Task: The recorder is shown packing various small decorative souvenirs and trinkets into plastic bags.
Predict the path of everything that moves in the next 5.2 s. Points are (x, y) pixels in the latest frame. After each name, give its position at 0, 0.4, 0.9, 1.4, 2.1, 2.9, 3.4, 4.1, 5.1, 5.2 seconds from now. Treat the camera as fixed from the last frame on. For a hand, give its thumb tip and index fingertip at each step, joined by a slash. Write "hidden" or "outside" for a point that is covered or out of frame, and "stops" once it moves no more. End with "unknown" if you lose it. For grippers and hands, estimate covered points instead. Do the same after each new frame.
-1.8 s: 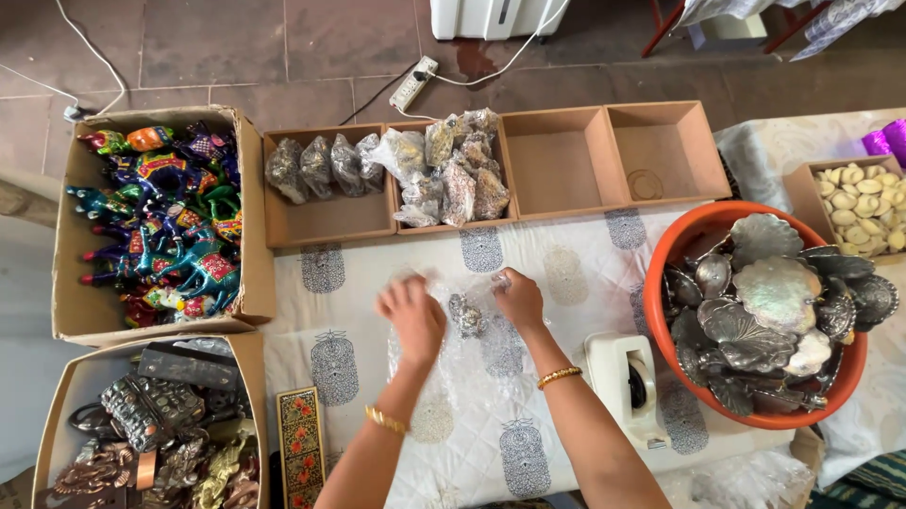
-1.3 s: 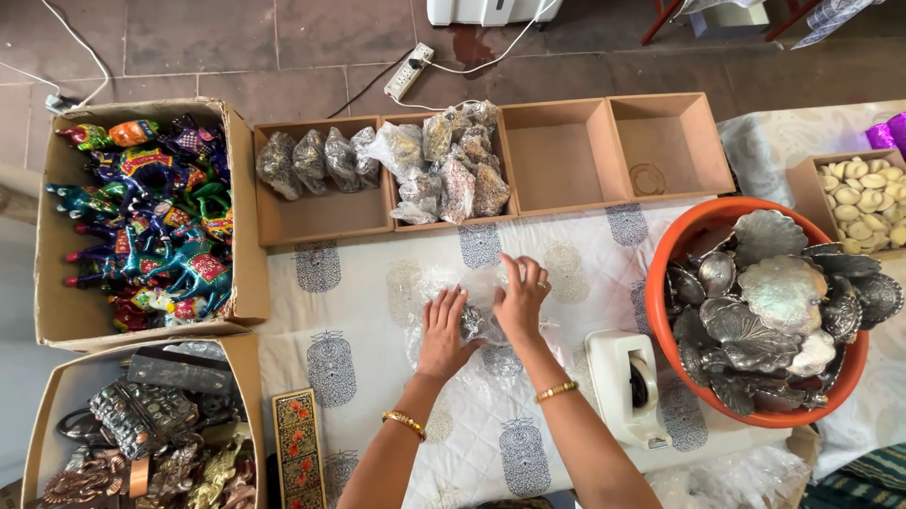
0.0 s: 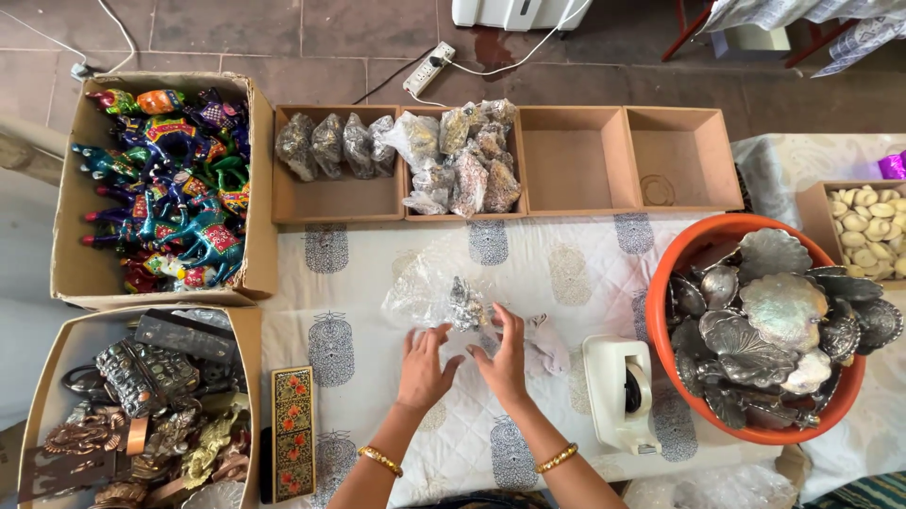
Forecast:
small silver metal figurine: (463, 304) (463, 304) (463, 304) (454, 310) (451, 348) (430, 383) (430, 390) (429, 388) (441, 391) (447, 394)
clear plastic bag: (435, 293) (431, 294) (447, 295) (451, 292) (429, 333) (415, 360) (426, 364) (432, 369) stops
small pale pink cloth: (545, 344) (545, 344) (545, 344) (545, 344) (545, 344) (529, 355) (517, 343) (523, 335) (533, 350) (533, 350)
left hand: (461, 357)/(449, 325) (460, 350)/(434, 313) (452, 318)/(440, 299) (429, 286)/(427, 296) (392, 338)/(429, 321) (424, 364)/(420, 343) (419, 373)/(426, 358) (413, 373)/(422, 360) (428, 377)/(429, 352) (433, 380)/(433, 353)
right hand: (469, 348)/(495, 303) (481, 346)/(490, 330) (478, 322)/(482, 319) (464, 286)/(454, 301) (444, 357)/(454, 319) (478, 359)/(474, 360) (499, 338)/(490, 311) (487, 352)/(483, 348) (462, 367)/(455, 362) (460, 364)/(464, 337)

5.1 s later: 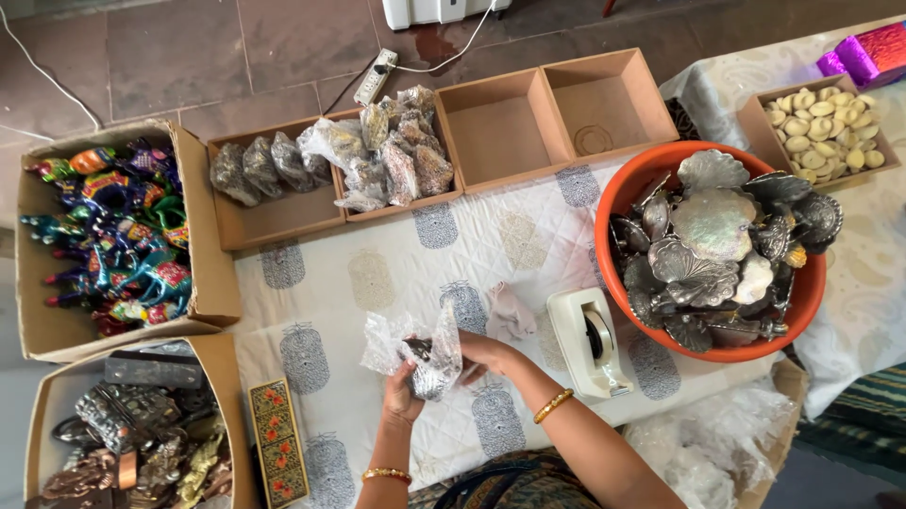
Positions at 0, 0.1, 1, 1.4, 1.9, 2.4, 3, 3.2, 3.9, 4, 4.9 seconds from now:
small silver metal figurine: (428, 368) (433, 370) (424, 358) (427, 362) (422, 361) (420, 364) (408, 359) (414, 353) (419, 354) (420, 360) (425, 363)
left hand: (414, 358)/(416, 336) (420, 360)/(420, 336) (419, 343)/(411, 338) (419, 343)/(402, 332) (415, 333)/(409, 331) (409, 334)/(393, 315) (402, 340)/(387, 312) (405, 345)/(385, 310) (410, 343)/(398, 341) (414, 346)/(404, 342) (424, 339)/(408, 333)
right hand: (443, 342)/(439, 340) (441, 339)/(442, 314) (431, 373)/(426, 311) (431, 332)/(426, 312) (419, 332)/(422, 325) (419, 336)/(429, 329) (406, 399)/(416, 323) (416, 380)/(424, 317) (413, 365)/(423, 315) (415, 349)/(421, 318) (432, 338)/(429, 333)

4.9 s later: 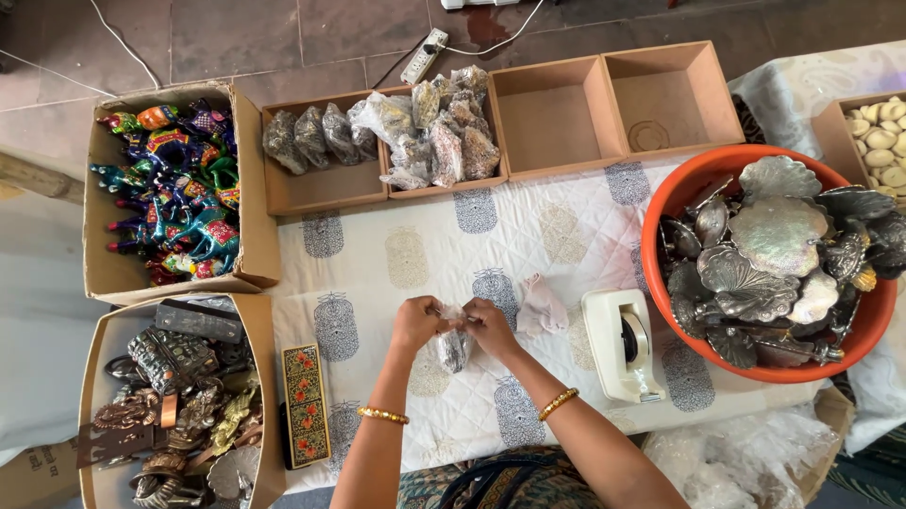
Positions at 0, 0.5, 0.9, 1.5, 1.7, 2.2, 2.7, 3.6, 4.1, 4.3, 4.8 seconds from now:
left hand: (455, 323)/(440, 316) (452, 323)/(445, 308) (453, 319)/(451, 311) (448, 322)/(450, 313) (445, 321)/(436, 308) (438, 312)/(433, 320) (439, 311)/(437, 323) (432, 318)/(428, 302) (441, 318)/(430, 291) (443, 313)/(435, 291) (447, 308)/(431, 292)
right hand: (463, 324)/(460, 319) (458, 316)/(464, 321) (455, 317)/(461, 315) (454, 349)/(456, 315) (453, 349)/(461, 301) (452, 316)/(455, 308) (455, 306)/(459, 307) (434, 306)/(443, 307) (448, 306)/(451, 300) (449, 315)/(452, 315) (455, 310)/(457, 309)

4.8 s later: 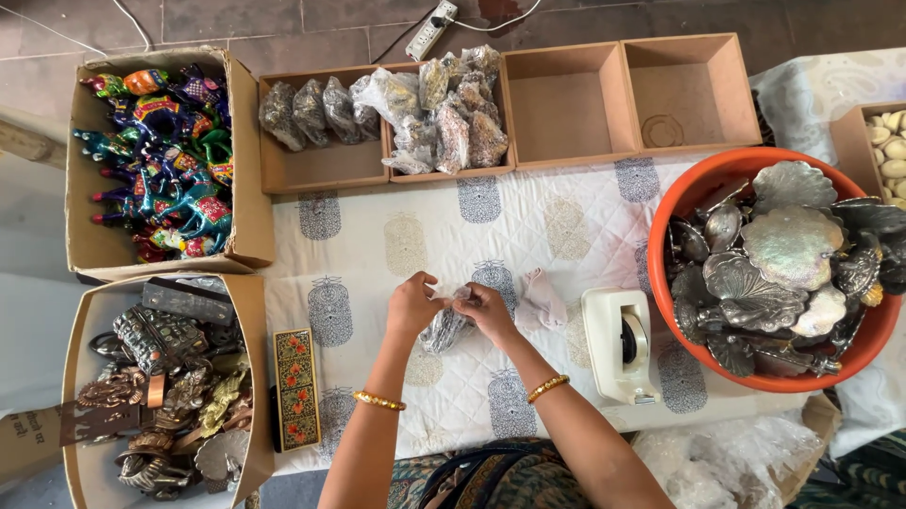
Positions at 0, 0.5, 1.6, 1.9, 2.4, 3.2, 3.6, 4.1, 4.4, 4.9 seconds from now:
small silver metal figurine: (443, 329) (440, 330) (455, 327) (461, 331) (461, 329) (465, 323) (470, 322) (469, 322) (471, 314) (466, 311)
clear plastic bag: (444, 322) (442, 325) (455, 322) (459, 326) (460, 324) (466, 320) (470, 319) (471, 318) (470, 311) (460, 305)
left hand: (447, 302)/(432, 284) (441, 295)/(434, 293) (449, 305)/(448, 299) (456, 310)/(442, 285) (455, 323)/(451, 300) (472, 327)/(465, 311) (474, 339)/(474, 308) (472, 333)/(471, 313) (463, 319)/(464, 294) (455, 314)/(443, 301)
right hand: (455, 304)/(457, 303) (448, 310)/(452, 300) (458, 296)/(464, 285) (460, 302)/(456, 290) (464, 302)/(466, 311) (466, 304)/(466, 301) (462, 309)/(466, 312) (482, 309)/(475, 299) (468, 332)/(470, 299) (460, 316)/(470, 296)

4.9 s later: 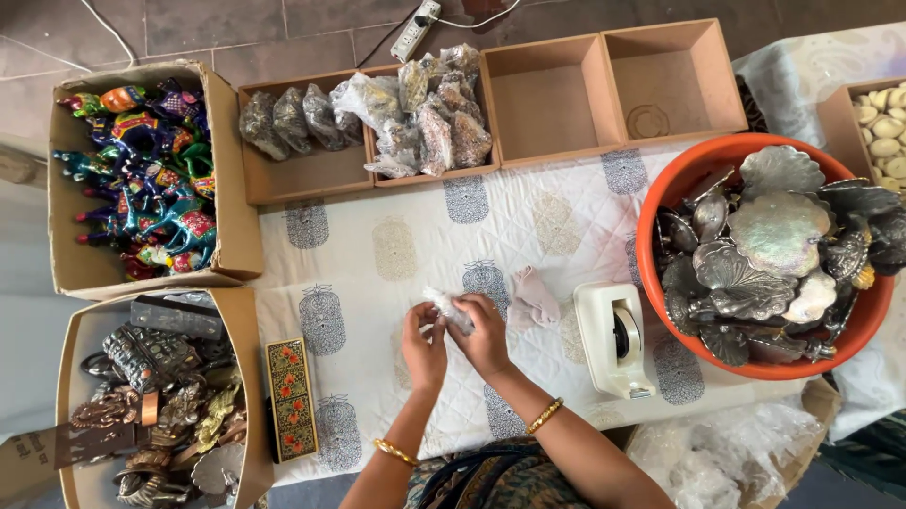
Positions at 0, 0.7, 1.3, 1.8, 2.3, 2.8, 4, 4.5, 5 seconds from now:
small silver metal figurine: (454, 315) (433, 307) (443, 304) (446, 307) (450, 311) (456, 311) (455, 308) (449, 307) (448, 317)
clear plastic bag: (449, 310) (429, 306) (435, 302) (440, 305) (447, 307) (454, 306) (451, 302) (447, 303) (445, 313)
left hand: (444, 319)/(432, 306) (425, 304)/(411, 287) (438, 314)/(426, 283) (444, 306)/(431, 295) (443, 302)/(436, 295) (444, 300)/(444, 290) (448, 302)/(449, 265) (451, 294)/(441, 276) (444, 310)/(443, 283)
right hand: (449, 321)/(457, 300) (438, 309)/(413, 288) (437, 299)/(435, 285) (443, 283)/(449, 280) (446, 290)/(450, 286) (454, 295)/(446, 281) (446, 298)/(450, 283) (444, 307)/(436, 279) (442, 295)/(441, 290)

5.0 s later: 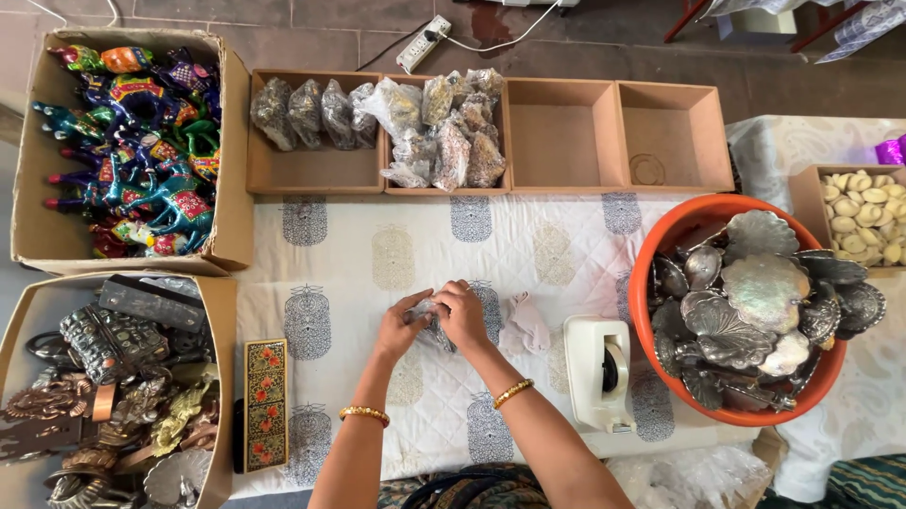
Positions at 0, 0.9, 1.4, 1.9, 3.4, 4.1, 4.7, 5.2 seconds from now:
small silver metal figurine: (435, 327) (442, 321) (441, 319) (441, 325) (434, 321) (452, 316) (450, 303) (448, 301)
clear plastic bag: (432, 322) (439, 317) (438, 316) (440, 323) (433, 317) (447, 315) (445, 302) (444, 300)
left hand: (429, 320)/(431, 292) (440, 311)/(430, 295) (427, 311)/(434, 293) (429, 299)/(435, 291) (433, 304)/(435, 294) (434, 303)/(433, 293) (432, 292)/(432, 282) (430, 289)/(430, 281)
right hand: (433, 304)/(433, 299) (441, 333)/(436, 301) (436, 327)/(437, 297) (436, 309)/(440, 298) (436, 325)/(435, 303) (481, 351)/(477, 332) (624, 410)/(620, 401) (624, 422)/(626, 422)

